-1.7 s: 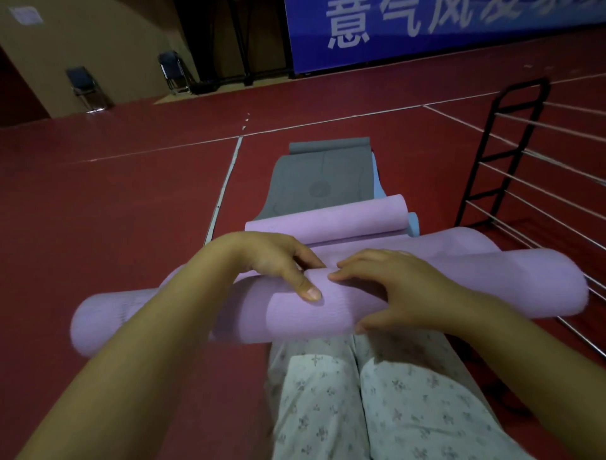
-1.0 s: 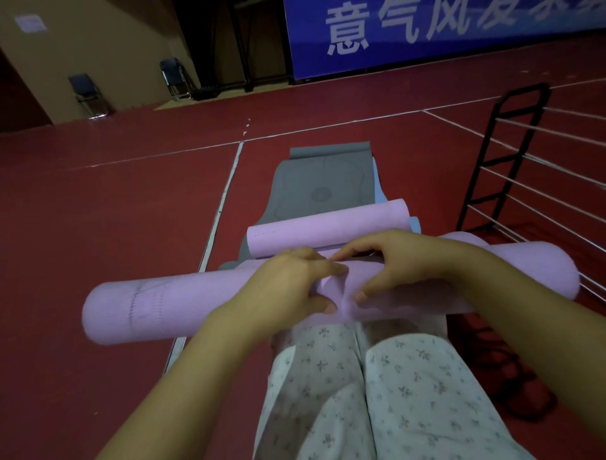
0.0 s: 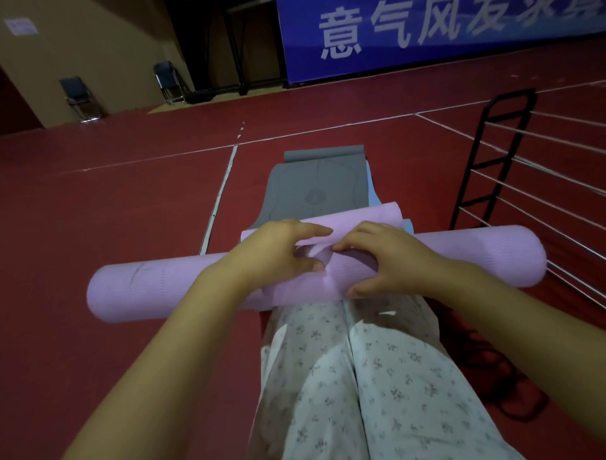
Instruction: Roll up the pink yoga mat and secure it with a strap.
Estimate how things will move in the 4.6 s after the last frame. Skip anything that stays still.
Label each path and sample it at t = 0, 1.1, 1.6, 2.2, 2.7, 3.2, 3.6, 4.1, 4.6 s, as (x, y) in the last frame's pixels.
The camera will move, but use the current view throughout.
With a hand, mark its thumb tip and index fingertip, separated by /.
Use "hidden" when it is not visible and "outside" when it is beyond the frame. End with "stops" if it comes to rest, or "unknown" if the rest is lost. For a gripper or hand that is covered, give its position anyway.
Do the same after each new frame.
pink yoga mat: (324, 272) (323, 255) (326, 252) (325, 249) (325, 243) (331, 316) (325, 303) (333, 287) (324, 274)
left hand: (323, 265)/(331, 226) (317, 260)/(332, 227) (318, 282)/(317, 228) (314, 269)/(317, 226) (306, 264)/(313, 215) (314, 358)/(320, 294) (311, 320)/(327, 263) (323, 309)/(346, 251) (313, 283)/(329, 240)
right hand: (347, 293)/(330, 249) (355, 279)/(338, 225) (359, 263)/(338, 225) (352, 275)/(333, 218) (354, 260)/(333, 209) (380, 355)/(353, 286) (371, 329)/(339, 269) (362, 294)/(333, 255) (348, 282)/(328, 237)

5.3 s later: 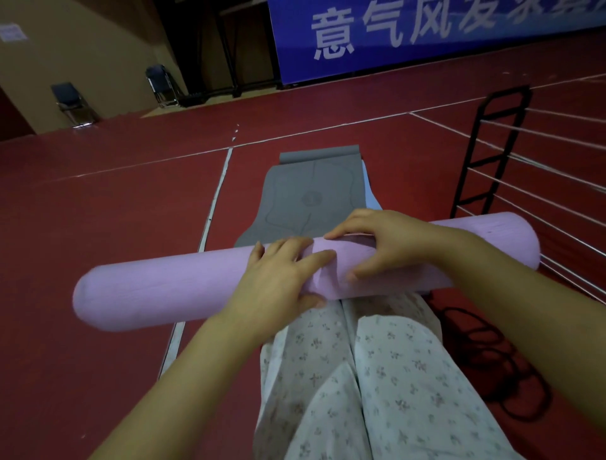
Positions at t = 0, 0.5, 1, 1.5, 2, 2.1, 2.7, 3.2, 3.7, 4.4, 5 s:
pink yoga mat: (324, 271) (323, 260) (323, 255) (323, 254) (341, 292) (341, 316) (348, 334) (341, 312) (334, 297) (335, 280) (328, 266)
left hand: (322, 302)/(329, 250) (325, 289)/(326, 230) (315, 279)/(320, 223) (308, 285)/(314, 227) (298, 346)/(317, 245) (305, 372)/(324, 275) (318, 393)/(358, 314) (328, 335)/(359, 269) (324, 295)/(349, 253) (332, 306)/(348, 249) (325, 266)/(335, 228)
right hand: (349, 276)/(322, 235) (342, 257)/(333, 216) (344, 259)/(332, 224) (356, 278)/(337, 222) (407, 339)/(373, 248) (401, 367)/(367, 277) (387, 369)/(352, 288) (381, 324)/(342, 269) (369, 314)/(337, 260) (361, 272)/(341, 245) (355, 282)/(341, 249)

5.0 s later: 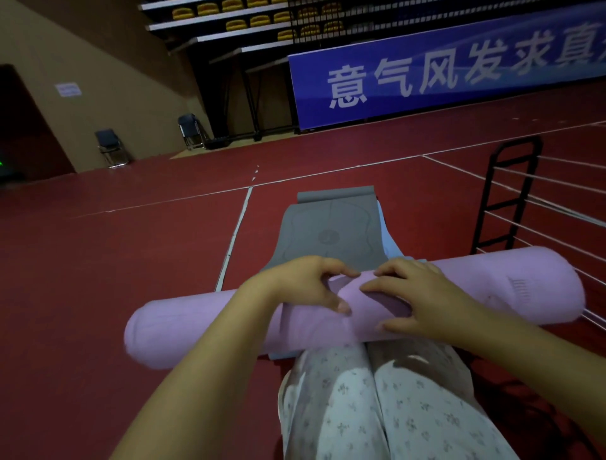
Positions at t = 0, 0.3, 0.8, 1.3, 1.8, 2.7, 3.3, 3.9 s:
pink yoga mat: (352, 309) (355, 302) (351, 299) (360, 304) (384, 413) (372, 366) (360, 343) (354, 322)
left hand: (349, 309)/(358, 271) (342, 318)/(348, 266) (329, 341)/(336, 266) (334, 346)/(341, 263) outside/(364, 369) (355, 384)/(376, 315) (347, 328)/(354, 292) (351, 344)/(354, 282)
right hand: (380, 327)/(365, 293) (374, 315)/(358, 274) (376, 337)/(354, 264) (398, 341)/(365, 265) outside/(385, 362) (406, 367)/(365, 311) (401, 368)/(359, 299) (384, 317)/(354, 277)

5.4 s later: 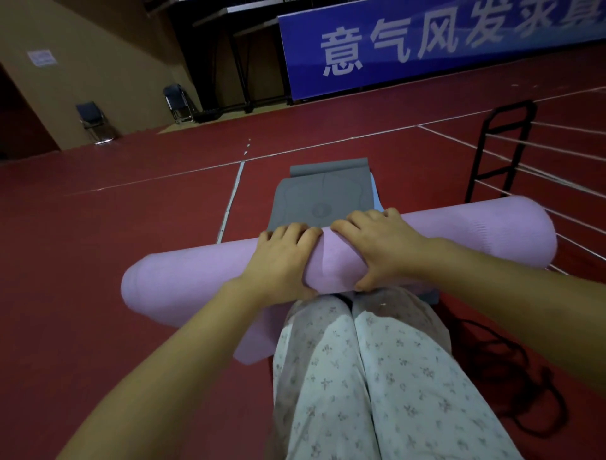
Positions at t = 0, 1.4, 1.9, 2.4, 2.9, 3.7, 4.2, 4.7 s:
pink yoga mat: (336, 261) (349, 302) (345, 291) (344, 280) (345, 269) (342, 264) (346, 251) (355, 317)
left hand: (316, 294)/(314, 233) (324, 320)/(336, 271) (325, 284)/(327, 242) (340, 300)/(345, 243) (332, 270)/(336, 229) (320, 306)/(319, 234) (319, 296)/(320, 214) (327, 395)/(330, 297)
right hand: (357, 288)/(335, 229) (372, 311)/(336, 247) (364, 302)/(336, 249) (355, 270)/(334, 238) (358, 262)/(343, 230) (361, 300)/(340, 231) (369, 288)/(345, 206) (379, 384)/(348, 295)

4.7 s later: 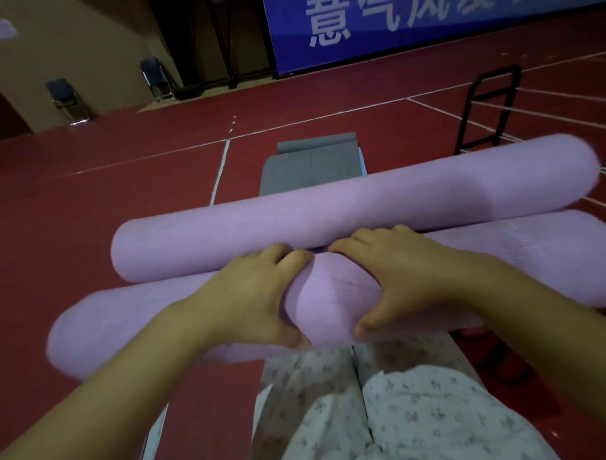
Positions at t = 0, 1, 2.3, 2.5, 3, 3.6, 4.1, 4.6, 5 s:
pink yoga mat: (333, 275) (320, 252) (322, 229) (325, 239) (318, 282) (316, 256) (314, 240) (315, 235) (316, 262)
left hand: (306, 346)/(309, 258) (291, 249)/(288, 210) (302, 267)/(299, 196) (299, 280)/(295, 212) (318, 248)/(305, 230) (311, 312)/(297, 239) (299, 260)/(301, 203) (297, 281)/(297, 198) (297, 305)/(303, 222)
right hand: (355, 334)/(327, 256) (324, 272)/(303, 216) (342, 261)/(319, 195) (351, 279)/(331, 204) (367, 342)/(341, 249) (341, 277)/(317, 214) (351, 279)/(322, 196) (344, 264)/(315, 187) (359, 288)/(320, 212)

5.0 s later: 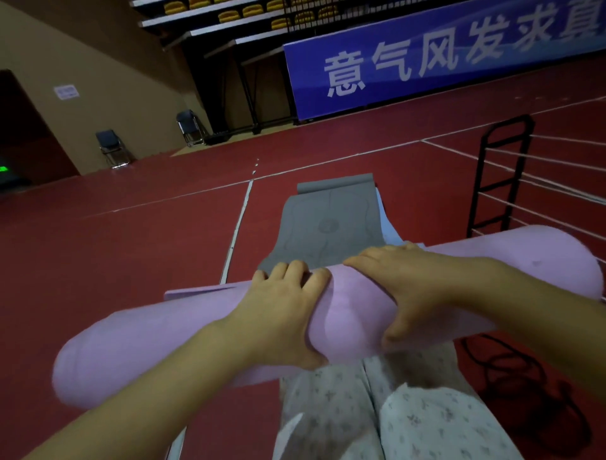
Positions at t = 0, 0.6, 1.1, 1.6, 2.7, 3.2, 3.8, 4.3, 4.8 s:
pink yoga mat: (336, 313) (327, 295) (314, 283) (292, 199) (341, 277) (346, 305) (352, 326) (356, 333) (370, 221)
left hand: (318, 357)/(323, 272) (319, 309)/(319, 247) (307, 301)/(291, 242) (267, 271)/(263, 205) (297, 177)/(310, 171) (314, 222)/(321, 212) (335, 260)/(325, 265) (344, 270)/(334, 257) (327, 134)/(320, 132)
right hand: (380, 342)/(340, 264) (363, 283)/(339, 246) (354, 252)/(371, 267) (299, 215)/(333, 183) (346, 153)/(335, 159) (360, 207)/(350, 199) (353, 264)/(340, 234) (352, 281)/(349, 246) (342, 124)/(342, 115)

